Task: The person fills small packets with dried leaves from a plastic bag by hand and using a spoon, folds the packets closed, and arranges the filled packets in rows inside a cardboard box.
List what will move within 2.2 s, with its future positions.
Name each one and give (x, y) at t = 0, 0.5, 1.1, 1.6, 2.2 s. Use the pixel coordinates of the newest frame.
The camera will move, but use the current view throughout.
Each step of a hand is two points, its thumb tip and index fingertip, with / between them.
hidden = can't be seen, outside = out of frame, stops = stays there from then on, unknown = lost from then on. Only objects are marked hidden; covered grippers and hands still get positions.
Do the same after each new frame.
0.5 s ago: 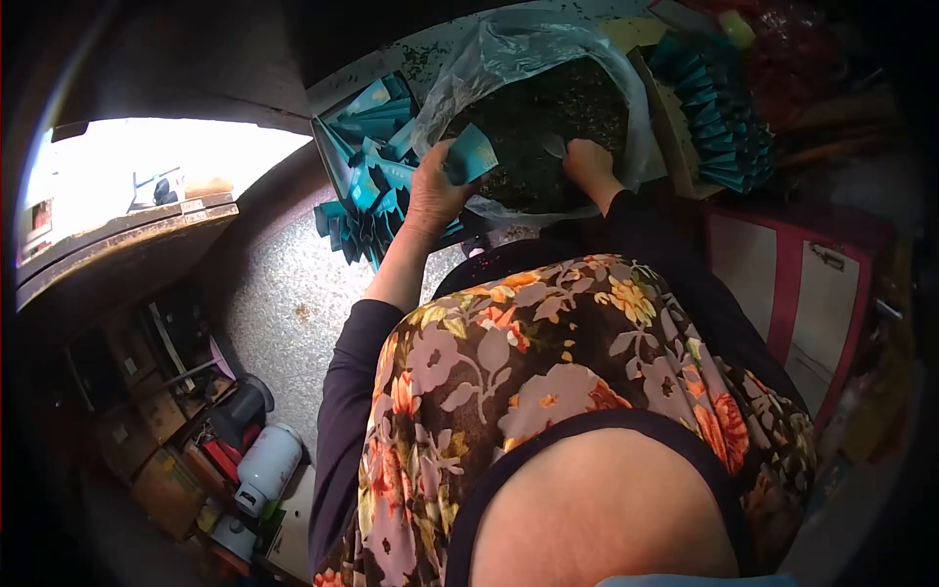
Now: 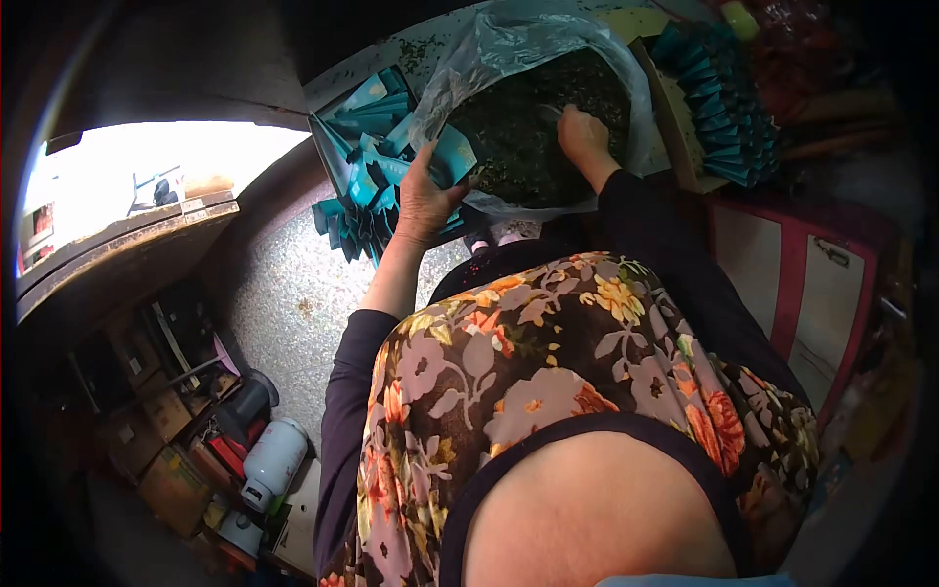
small teal packet: (450, 156) (462, 156) (503, 127) (526, 122) (512, 126)
metal spoon: (555, 113) (530, 143) (577, 117) (560, 118) (536, 107)
left hand: (474, 183)/(441, 142) (473, 184)/(447, 146) (484, 158)/(477, 118) (504, 146)/(502, 108) (529, 150)/(511, 107)
right hand: (563, 118)/(568, 121) (531, 136)/(533, 144) (581, 116)/(581, 123) (563, 123)/(563, 122) (541, 139)/(541, 135)

